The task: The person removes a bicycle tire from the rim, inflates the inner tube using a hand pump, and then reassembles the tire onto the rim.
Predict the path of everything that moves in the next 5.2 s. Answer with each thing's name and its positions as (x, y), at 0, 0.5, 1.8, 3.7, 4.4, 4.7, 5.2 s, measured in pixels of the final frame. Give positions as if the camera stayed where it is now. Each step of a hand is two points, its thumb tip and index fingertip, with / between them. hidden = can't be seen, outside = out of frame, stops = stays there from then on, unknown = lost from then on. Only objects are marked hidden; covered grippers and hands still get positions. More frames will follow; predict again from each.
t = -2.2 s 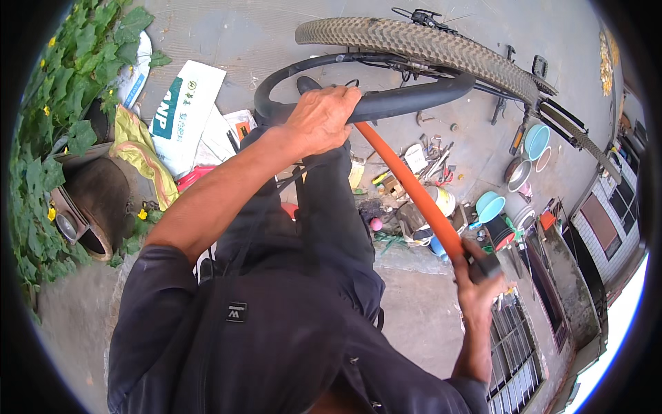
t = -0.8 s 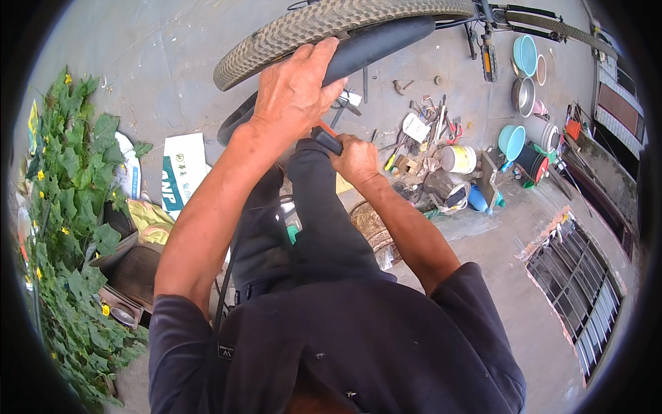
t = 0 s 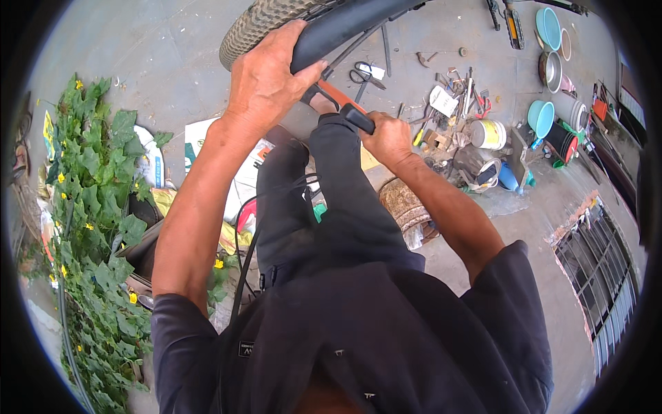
orange hand pump with black handle and hose: (343, 102) (475, 172) (339, 99) (337, 93) (360, 105) (346, 95) (393, 123)
black bicycle inner tube: (329, 31) (310, 35) (307, 42) stops
left hand: (321, 60)/(302, 20) (305, 64)/(286, 27) (300, 74)/(283, 36) (297, 81)/(283, 44) (300, 79)/(285, 42) (299, 79)/(284, 44) (296, 79)/(279, 43)
right hand: (364, 124)/(369, 115) (531, 231)/(534, 211) (363, 124)/(369, 117) (356, 120)/(362, 112) (393, 138)/(397, 128) (367, 123)/(372, 115) (442, 165)/(443, 147)

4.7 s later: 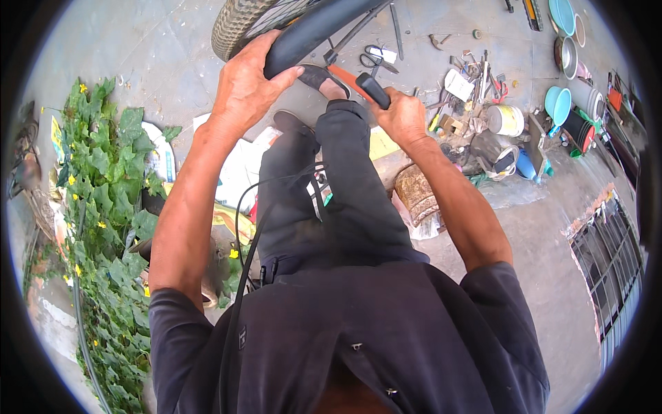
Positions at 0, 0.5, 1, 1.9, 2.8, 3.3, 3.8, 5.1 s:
orange hand pump with black handle and hose: (354, 82) (405, 111) (362, 87) (370, 68) (374, 107) (355, 127) stops
black bicycle inner tube: (307, 33) (302, 32) (320, 22) (269, 46) (267, 123) (220, 80) (227, 78) (280, 15)
left hand: (299, 69)/(280, 33) (296, 70)/(274, 33) (299, 70)/(278, 34) (246, 83)/(228, 76) (216, 125)/(195, 125) (246, 112)/(222, 110) (251, 114)/(228, 114) (270, 126)/(234, 124)
right hand: (378, 111)/(384, 102) (459, 156)/(461, 136) (390, 108)/(398, 100) (418, 44)/(412, 32) (415, 48)/(399, 46) (330, 94)/(314, 88) (285, 83)/(285, 73) (273, 107)/(261, 113)

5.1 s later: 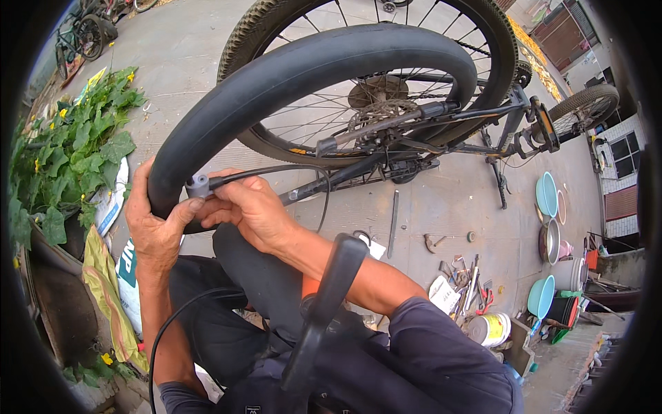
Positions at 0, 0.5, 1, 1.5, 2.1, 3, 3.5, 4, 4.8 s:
orange hand pump with black handle and hose: (313, 282) (313, 282) (313, 282) (304, 273) (372, 229) (398, 244) (380, 257) stops
black bicycle inner tube: (300, 64) (177, 101) (166, 149) (178, 231) (211, 221) (242, 193) (250, 186) (235, 210) (255, 186)
left hand: (198, 198)/(167, 159) (189, 168)/(179, 150) (195, 170)/(179, 151) (185, 160)/(173, 139) (194, 128)/(175, 107) unknown
right hand: (219, 182)/(202, 180) (215, 184)/(196, 184) (257, 160)/(242, 150) (249, 166)/(250, 150) (379, 240)/(386, 236) (425, 233)/(418, 237) (312, 172)/(304, 182) (281, 177)/(278, 178) (307, 153)/(302, 153)

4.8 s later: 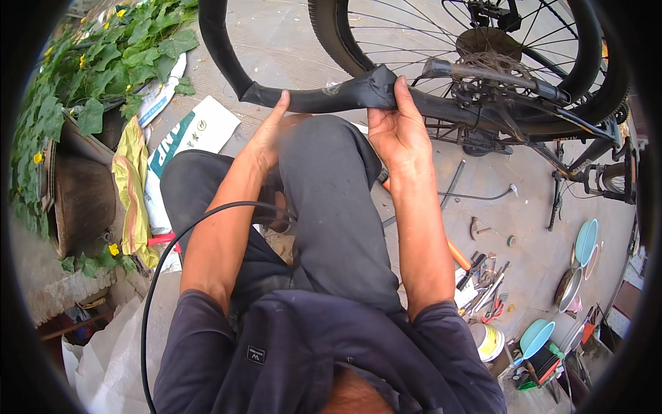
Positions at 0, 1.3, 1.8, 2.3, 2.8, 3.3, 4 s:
black bicycle inner tube: (329, 98) (299, 92) (299, 89) (301, 93) (305, 96) (302, 99) (275, 112)
left hand: (285, 90)/(315, 113) (218, 54)/(221, 59) (218, 51)/(220, 59) (219, 54)/(216, 61) (219, 53)/(222, 57) (206, 59)/(207, 66) (239, 74)/(236, 77)
right hand: (401, 79)/(394, 78) (346, 105)/(350, 98) (355, 103)/(353, 105) (340, 95)/(343, 101) (373, 98)/(352, 107) (433, 107)/(416, 106) (379, 122)/(372, 128)

